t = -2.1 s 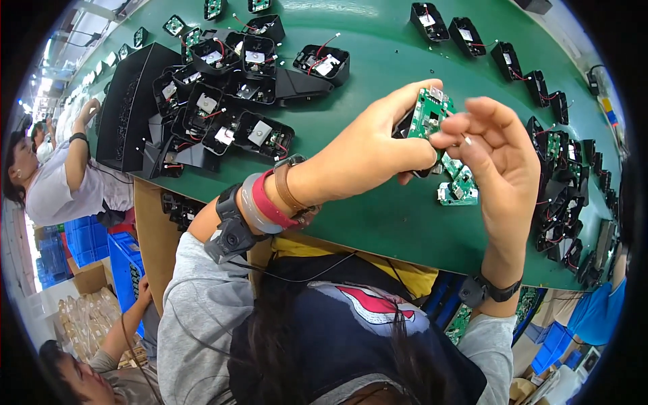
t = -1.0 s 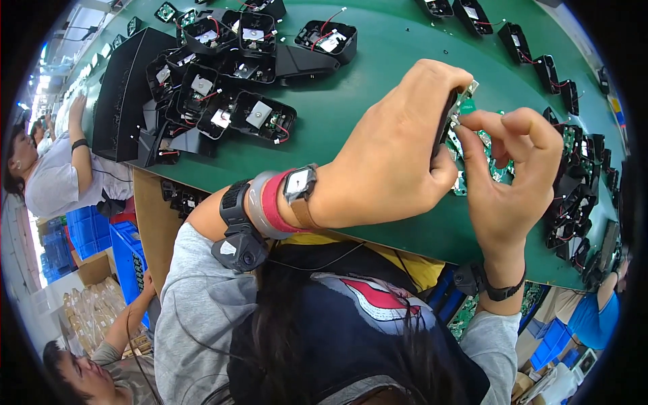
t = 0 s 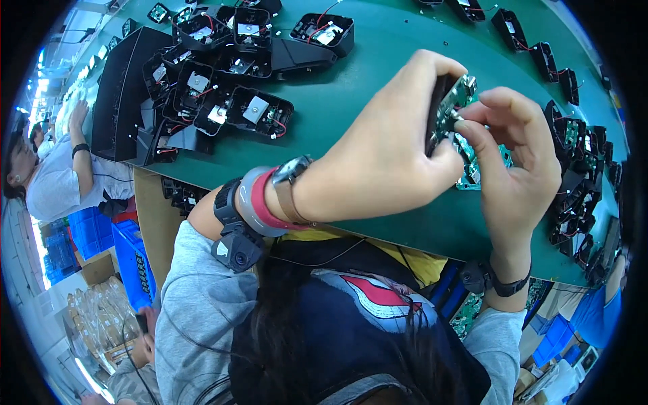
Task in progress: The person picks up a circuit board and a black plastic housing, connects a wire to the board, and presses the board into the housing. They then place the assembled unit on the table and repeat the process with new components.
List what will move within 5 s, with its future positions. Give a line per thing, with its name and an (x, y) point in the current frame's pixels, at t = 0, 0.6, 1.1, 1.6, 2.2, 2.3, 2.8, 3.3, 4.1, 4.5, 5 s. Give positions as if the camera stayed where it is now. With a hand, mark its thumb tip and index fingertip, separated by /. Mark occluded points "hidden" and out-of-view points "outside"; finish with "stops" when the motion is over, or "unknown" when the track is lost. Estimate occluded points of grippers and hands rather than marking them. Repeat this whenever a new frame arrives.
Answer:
black plastic housing: (435, 111) (430, 106) (442, 121) (445, 110) (444, 103) (444, 102) (451, 106) (457, 118) (461, 138) outside outside
green circuit board: (452, 111) (452, 101) (460, 101) (473, 107) (465, 109) (466, 104) (463, 108) (469, 117) (468, 131) outside outside
pair of black plastic housings: (452, 5) (452, 5) (452, 5) (452, 5) (452, 5) (452, 5) (452, 5) (452, 5) (452, 5) (452, 5) outside
left hand: (447, 146)/(460, 82) (443, 142)/(458, 66) (441, 143)/(466, 65) (452, 144)/(477, 77) (475, 180)/(483, 53) (472, 163)/(484, 55) (453, 119)/(489, 61) (446, 143)/(488, 85) (469, 139)/(461, 59) outside (388, 3)/outside
right hand: (464, 123)/(478, 90) (467, 118)/(470, 103) (463, 125)/(474, 112) (462, 128)/(490, 85) (466, 123)/(479, 65) (464, 121)/(484, 60) (465, 122)/(460, 62) (460, 154)/(454, 66) (469, 156)/(468, 60) (429, 124)/(442, 66) (429, 118)/(435, 75)

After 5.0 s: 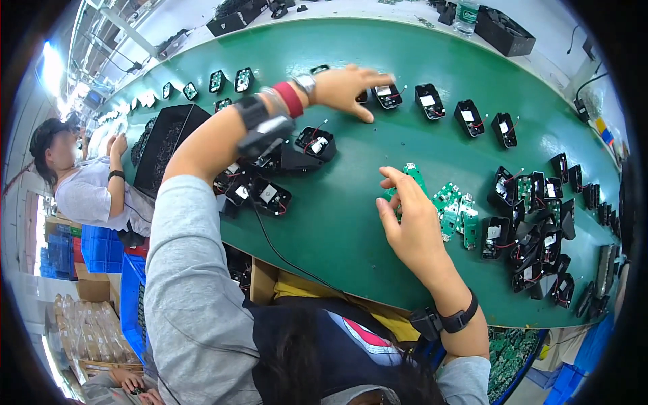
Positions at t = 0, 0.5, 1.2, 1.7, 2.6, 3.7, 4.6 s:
black plastic housing: (320, 70) (320, 70) (320, 70) (332, 76) (324, 84) (293, 101) (293, 101)
green circuit board: (320, 69) (320, 69) (320, 69) (337, 73) (322, 82) (296, 93) (296, 93)
pair of black plastic housings: (377, 95) (200, 144) hidden hidden hidden hidden hidden
black plastic housing: (429, 101) (429, 101) (429, 101) (429, 101) (429, 101) (355, 159) (383, 215)
left hand: (368, 112)/(391, 73) (288, 115)/(291, 84) (194, 252)/(184, 242) (337, 78)/(347, 62) (319, 75)/(341, 51) (363, 140)/(374, 126) (390, 192)/(400, 193)
right hand: (383, 205)/(385, 173) (386, 203)/(381, 185) (368, 220)/(363, 204) (366, 223)/(362, 206) (362, 231)/(359, 212) (410, 195)/(418, 176) (416, 186)/(417, 175)

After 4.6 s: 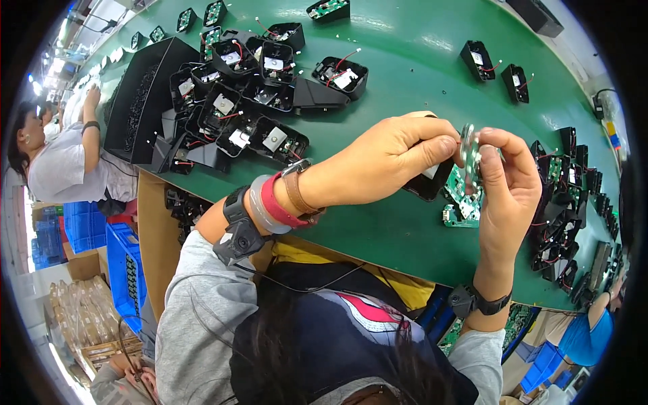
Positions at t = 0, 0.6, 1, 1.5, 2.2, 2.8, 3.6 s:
black plastic housing: (429, 174) (438, 173) (426, 185) (422, 177) (423, 156) (425, 175) (429, 155)
green circuit board: (470, 159) (448, 166) (438, 163) (439, 171) (436, 150) (431, 159) (446, 161)
left hand: (453, 149)/(454, 151) (449, 161)/(457, 126) (435, 146)/(450, 116) (444, 223)/(464, 150) (438, 191)/(448, 130) (421, 189)/(432, 135) (439, 200)/(446, 103)
right hand: (483, 148)/(483, 134) (470, 161)/(472, 141) (445, 178)/(445, 158) (445, 181)/(448, 176) (445, 162)/(450, 156) (444, 176)/(442, 162) (449, 176)/(466, 134)

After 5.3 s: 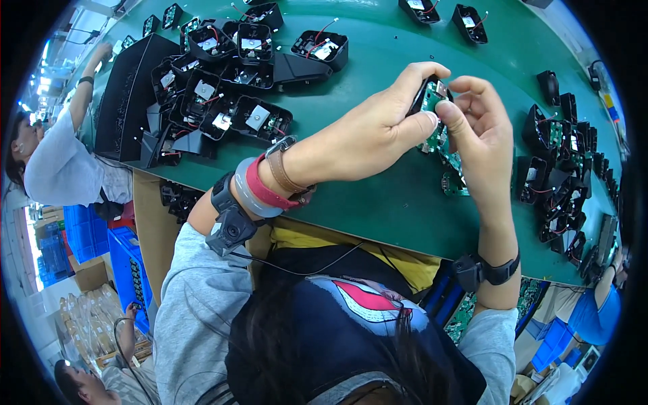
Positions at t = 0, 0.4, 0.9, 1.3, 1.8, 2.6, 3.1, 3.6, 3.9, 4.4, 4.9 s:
black plastic housing: (421, 106) (424, 110) (416, 100) (420, 104) outside outside outside stops
green circuit board: (433, 109) (424, 111) (425, 99) (423, 99) outside outside outside stops
black plastic housing: (419, 9) (419, 9) (419, 9) (419, 9) (419, 9) (416, 10) (384, 80) (399, 90) (402, 99) (407, 100) (415, 140)
green circuit board: hidden hidden hidden hidden (410, 129) (410, 129) (421, 118) (431, 118) (430, 117) (424, 104) (421, 118)
left hand: (438, 127)/(443, 80) (424, 100)/(437, 80) (426, 112)/(446, 74) (419, 105)/(438, 73) outside (398, 10)/(413, 4) (396, 74)/(414, 67) (405, 121)/(419, 106) (413, 126)/(426, 110) (416, 117)/(428, 83) (425, 130)/(438, 101)
right hand: (439, 105)/(448, 91) (438, 100)/(440, 88) (423, 122)/(441, 71) (417, 114)/(423, 81) (441, 101)/(464, 61) (447, 97)/(444, 84) (421, 131)/(431, 120) (438, 123)/(451, 97) (438, 122)/(447, 103) (426, 126)/(429, 116) (437, 120)/(435, 107)

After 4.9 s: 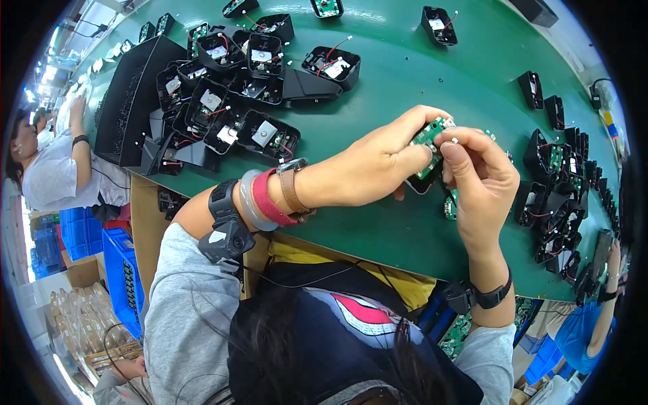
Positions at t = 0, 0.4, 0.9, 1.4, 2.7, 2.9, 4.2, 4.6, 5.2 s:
black plastic housing: (423, 167) (416, 139) (412, 138) hidden (423, 151) (418, 150) (339, 2) stops
green circuit board: (429, 145) (425, 143) (426, 138) (430, 141) (427, 145) (421, 146) (339, 0) stops
black plastic housing: (438, 26) (438, 26) (438, 26) (438, 26) (438, 26) (438, 26) (438, 26) (417, 20) (485, 108)
left hand: (432, 157)/(445, 126) (434, 166)/(442, 119) (425, 163)/(437, 105) (417, 162)/(442, 111) (425, 160)/(442, 104) (424, 153)/(444, 113) outside (385, 19)/(410, 14) (433, 57)/(449, 44)
right hand: (445, 147)/(443, 135) (441, 146)/(441, 136) (436, 151)/(443, 144) (431, 151)/(446, 130) (434, 134)/(439, 117) (434, 138)/(429, 115) (401, 159)/(410, 125) (389, 167)/(388, 151) (481, 132)/(476, 119)

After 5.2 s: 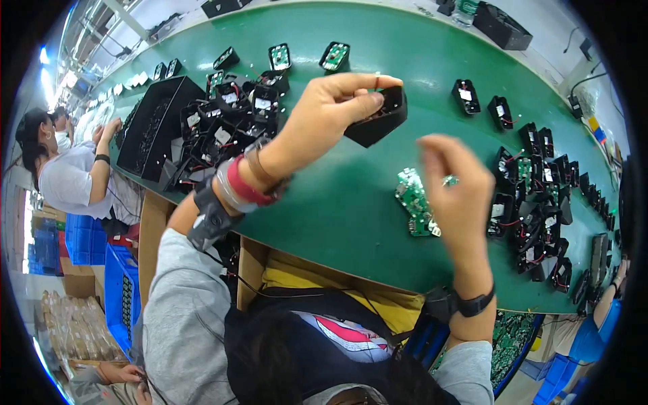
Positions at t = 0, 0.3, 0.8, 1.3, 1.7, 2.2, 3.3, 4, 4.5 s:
black plastic housing: (377, 116) (350, 134) (360, 151) (363, 156) (370, 163) (366, 164) (389, 192) (373, 172) (374, 165)
green circuit board: (443, 170) (443, 170) (440, 171) (444, 141) (397, 154) (388, 158) (388, 165) (382, 150) (379, 159)
left hand: (380, 97)/(397, 85) (359, 114)/(381, 112) (388, 143)/(397, 145) (388, 143)/(396, 148) (396, 155)/(402, 154) (390, 154)/(400, 154) (407, 178)/(420, 151) (394, 156)/(405, 140) (400, 186)/(406, 143)
right hand: (430, 152)/(426, 142) (468, 151)/(472, 141) (453, 171)/(461, 139) (444, 157)/(449, 149) (413, 158)/(414, 151) (407, 163)/(412, 165) (406, 159)/(406, 148) (406, 165)/(404, 157) (403, 166)/(402, 155)

